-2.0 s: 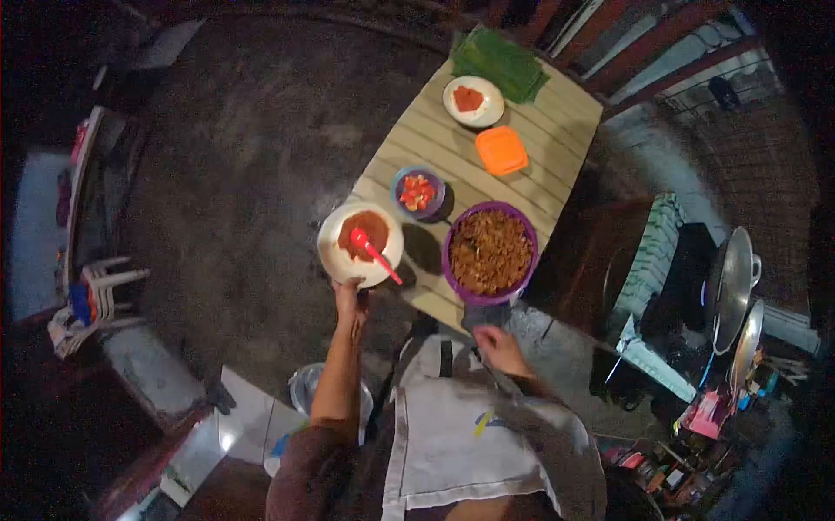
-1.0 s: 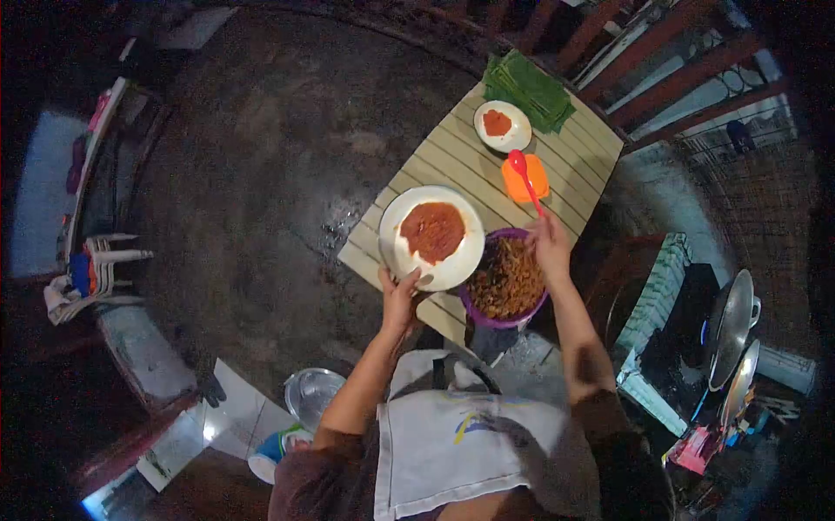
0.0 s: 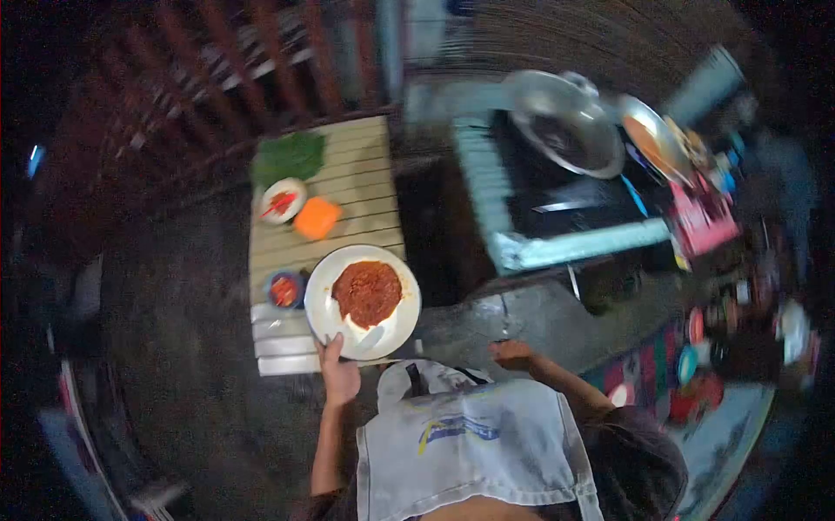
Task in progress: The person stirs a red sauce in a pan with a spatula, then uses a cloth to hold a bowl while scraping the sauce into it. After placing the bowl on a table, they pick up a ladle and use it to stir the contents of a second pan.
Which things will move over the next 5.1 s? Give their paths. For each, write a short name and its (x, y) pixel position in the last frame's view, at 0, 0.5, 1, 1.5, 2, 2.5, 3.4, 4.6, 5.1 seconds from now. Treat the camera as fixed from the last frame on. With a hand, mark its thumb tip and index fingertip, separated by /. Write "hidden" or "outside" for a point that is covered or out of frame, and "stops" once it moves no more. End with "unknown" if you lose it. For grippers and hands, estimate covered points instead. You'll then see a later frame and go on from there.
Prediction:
cream bowl with dark outside: (363, 302) (615, 310) (655, 249) (660, 214) (672, 209) (673, 199) (681, 147) (668, 152) (671, 147)
pink spatula: hidden (666, 168) (666, 168) (665, 162) (673, 158) (668, 146) (697, 159) (676, 150) (696, 159)
left hand: (339, 336)/(330, 317) (599, 309)/(592, 303) (645, 241)/(635, 238) (659, 217)/(644, 210) (679, 220)/(662, 213) (678, 208)/(662, 203) (685, 155)/(669, 146) (675, 154)/(652, 153) (676, 155)/(657, 147)
right hand: (492, 356)/(492, 350) (644, 355)/(642, 350) (698, 230)/(697, 228) (670, 168)/(669, 166) (680, 145)/(678, 145) (678, 141)/(677, 140) (708, 170)/(703, 164) (689, 168)/(685, 161) (708, 166)/(704, 160)

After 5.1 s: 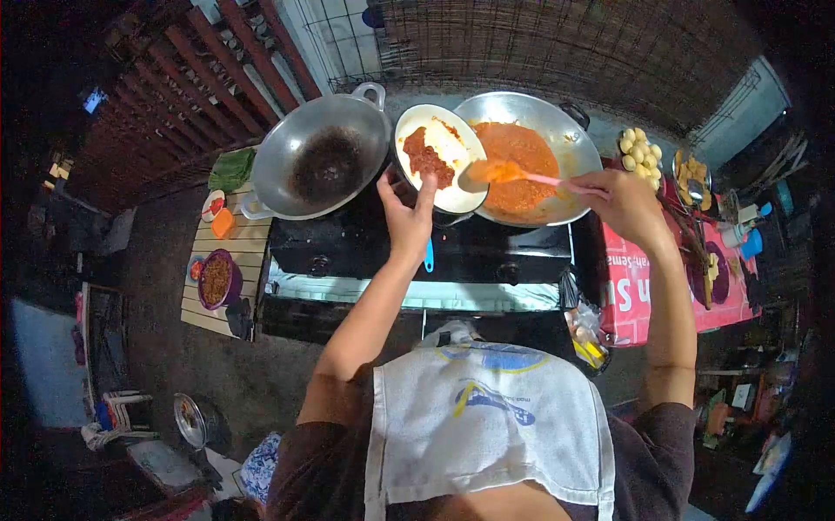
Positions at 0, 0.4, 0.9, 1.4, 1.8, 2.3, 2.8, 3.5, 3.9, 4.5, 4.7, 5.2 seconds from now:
cream bowl with dark outside: (440, 160) (443, 161) (440, 158) (431, 166) (442, 165) (455, 168) (449, 160) (440, 159) (446, 166) (431, 163) (436, 162) (443, 171)
pink spatula: (535, 178) (491, 187) (488, 171) (554, 164) (534, 200) (485, 189) (503, 165) (526, 190) (481, 160) (549, 165) (530, 188) (482, 167)
left hand: (429, 177)/(399, 166) (435, 181)/(401, 167) (422, 174)/(400, 168) (407, 180)/(389, 176) (432, 191)/(398, 170) (452, 198)/(408, 172) (435, 183)/(404, 170) (448, 186)/(398, 167) (444, 185)/(403, 173) (410, 183)/(387, 173) (424, 187)/(388, 170) (438, 201)/(394, 172)
right hand: (589, 196)/(581, 182) (529, 210)/(524, 194) (525, 208)/(521, 190) (590, 200)/(579, 181) (587, 211)/(578, 196) (529, 221)/(527, 206) (533, 214)/(534, 195) (580, 217)/(567, 202) (535, 202)/(521, 176) (586, 203)/(581, 187) (584, 209)/(574, 194) (538, 198)/(526, 183)

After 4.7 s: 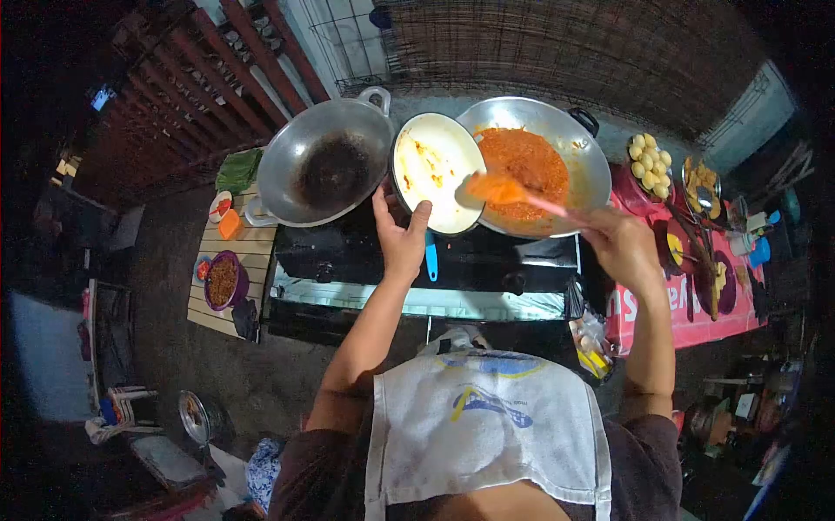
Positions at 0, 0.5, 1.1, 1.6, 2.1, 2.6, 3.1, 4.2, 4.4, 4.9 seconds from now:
cream bowl with dark outside: (440, 173) (447, 184) (431, 180) (440, 181) (425, 181) (435, 192) (353, 256) (226, 364) (206, 362) (191, 334)
pink spatula: (535, 202) (486, 180) (545, 159) (496, 229) (483, 196) (491, 182) (542, 196) hidden hidden hidden
left hand: (427, 200)/(391, 181) (441, 215)/(397, 184) (410, 206)/(383, 187) (434, 220)/(387, 184) (420, 219)/(373, 192) (424, 223)/(383, 202) (319, 301)/(311, 286) (224, 385)/(235, 378) (206, 379)/(216, 379) (187, 343)/(199, 352)
right hand: (590, 225)/(581, 209) (543, 213)/(531, 197) (574, 216)/(572, 200) (556, 249)/(546, 232) (540, 242)/(533, 221) (544, 228)/(540, 207) (573, 201)/(572, 196) (425, 238)/(421, 220) (299, 315)/(295, 302) (263, 333)/(265, 324)

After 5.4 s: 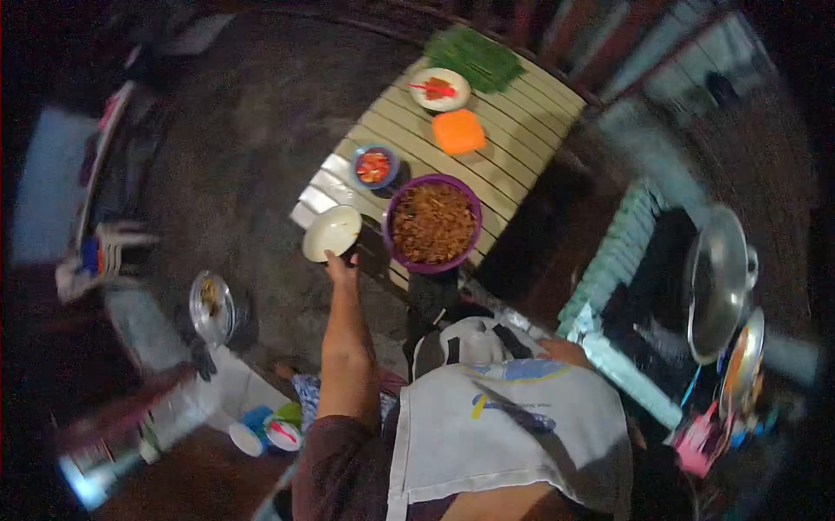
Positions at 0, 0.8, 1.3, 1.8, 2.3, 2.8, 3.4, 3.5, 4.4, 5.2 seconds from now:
dark gray cloth: (433, 287) (433, 287) (426, 277) (535, 381) (691, 329) (677, 331) (660, 334) (659, 356) (596, 495) outside
wok with burnt center: (719, 283) (719, 283) (719, 283) (719, 283) (719, 283) (714, 288) (716, 282) (722, 296) (667, 442) (679, 503)
left hand: (325, 249)/(333, 247) (375, 284)/(371, 265) (414, 283)/(402, 290) (506, 358)/(507, 342) (703, 312)/(700, 300) (698, 297)/(691, 290) (679, 303)/(676, 298) (676, 327)/(675, 322) (587, 488)/(581, 476) outside
right hand: (534, 360)/(534, 344) (514, 435)/(518, 425) (540, 472)/(542, 466) (542, 451)/(542, 448) (579, 455)/(579, 449) (601, 433)/(602, 425) (604, 463)/(606, 455) (600, 469)/(603, 462) (658, 473)/(657, 470) (735, 434)/(737, 430)

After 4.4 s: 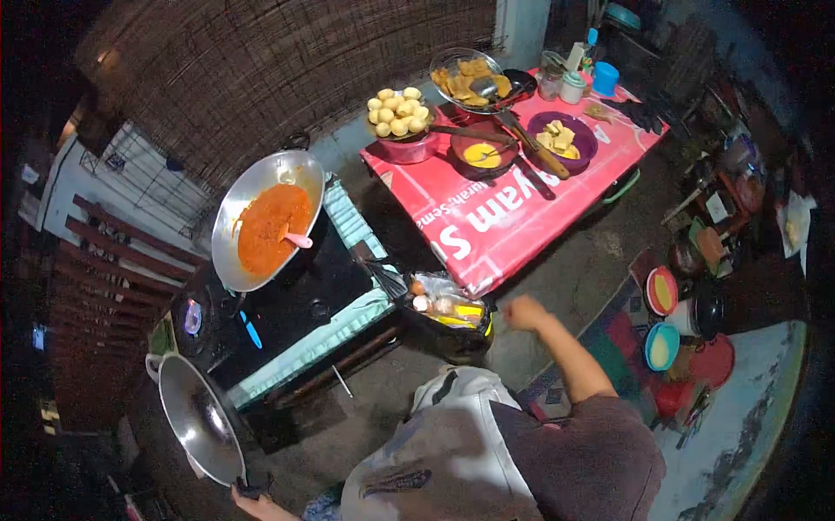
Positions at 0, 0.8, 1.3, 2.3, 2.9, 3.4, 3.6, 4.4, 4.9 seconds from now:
dark gray cloth: (253, 486) (363, 499) (427, 500) (447, 493) (423, 518) (384, 490) (373, 467) (358, 433) (354, 431)
wok with burnt center: (200, 417) (272, 442) (308, 456) (340, 458) (363, 470) (363, 432) (354, 414) (343, 381) (339, 378)
metal ladle: (500, 108) (500, 108) (500, 108) (485, 73) (362, 274) (313, 398) (294, 389) (305, 354) (301, 363)
left hand: (242, 485)/(235, 479) (348, 504)/(333, 504) (395, 518)/(387, 509) (425, 503)/(419, 498) outside/(417, 515) (374, 490)/(385, 495) (360, 472)/(370, 479) (345, 437)/(354, 443) (341, 435)/(351, 439)
right hand: (506, 317)/(508, 314) (528, 105)/(528, 99) (502, 89)/(503, 86) (479, 42)/(483, 37) (363, 210)/(361, 215) (315, 393)/(312, 390) (299, 390)/(296, 385) (307, 358)/(309, 359) (305, 363)/(303, 363)

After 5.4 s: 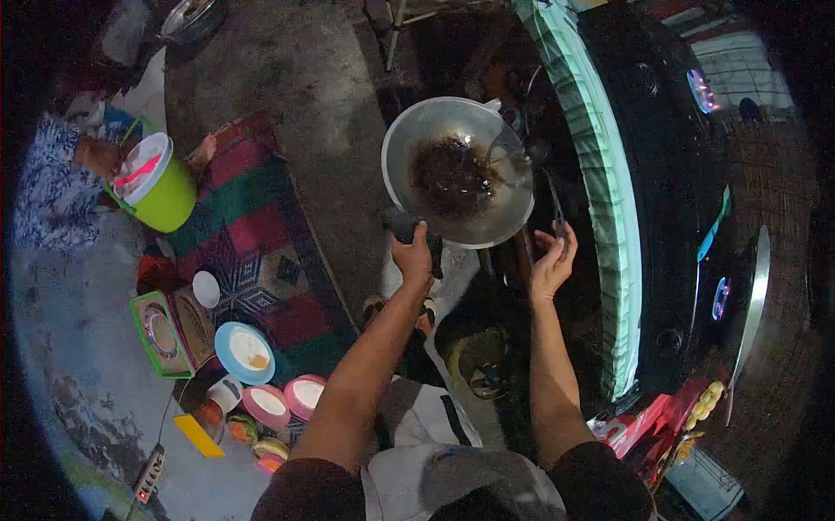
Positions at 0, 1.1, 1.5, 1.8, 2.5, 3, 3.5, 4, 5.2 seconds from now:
dark gray cloth: (414, 234) (414, 239) (412, 236) (413, 241) (332, 288) (225, 274) hidden (692, 20) hidden
wok with burnt center: (458, 172) (457, 171) (457, 172) (455, 175) (398, 195) (654, 184) hidden (765, 101) hidden
metal ladle: (551, 191) (564, 202) (566, 207) (568, 208) (512, 236) (720, 284) (804, 331) (766, 402) (773, 401)
left hand: (422, 224)/(396, 224) (421, 224)/(399, 225) (424, 226)/(401, 224) (420, 228)/(400, 226) (341, 281)/(326, 269) (253, 267)/(254, 218) unknown
right hand: (562, 239)/(567, 223) (564, 214)/(559, 227) (569, 223)/(561, 226) (579, 240)/(572, 232) (540, 319)/(542, 297) (730, 391)/(730, 358) (778, 419)/(784, 396) (729, 489)/(736, 469) (741, 467)/(745, 451)

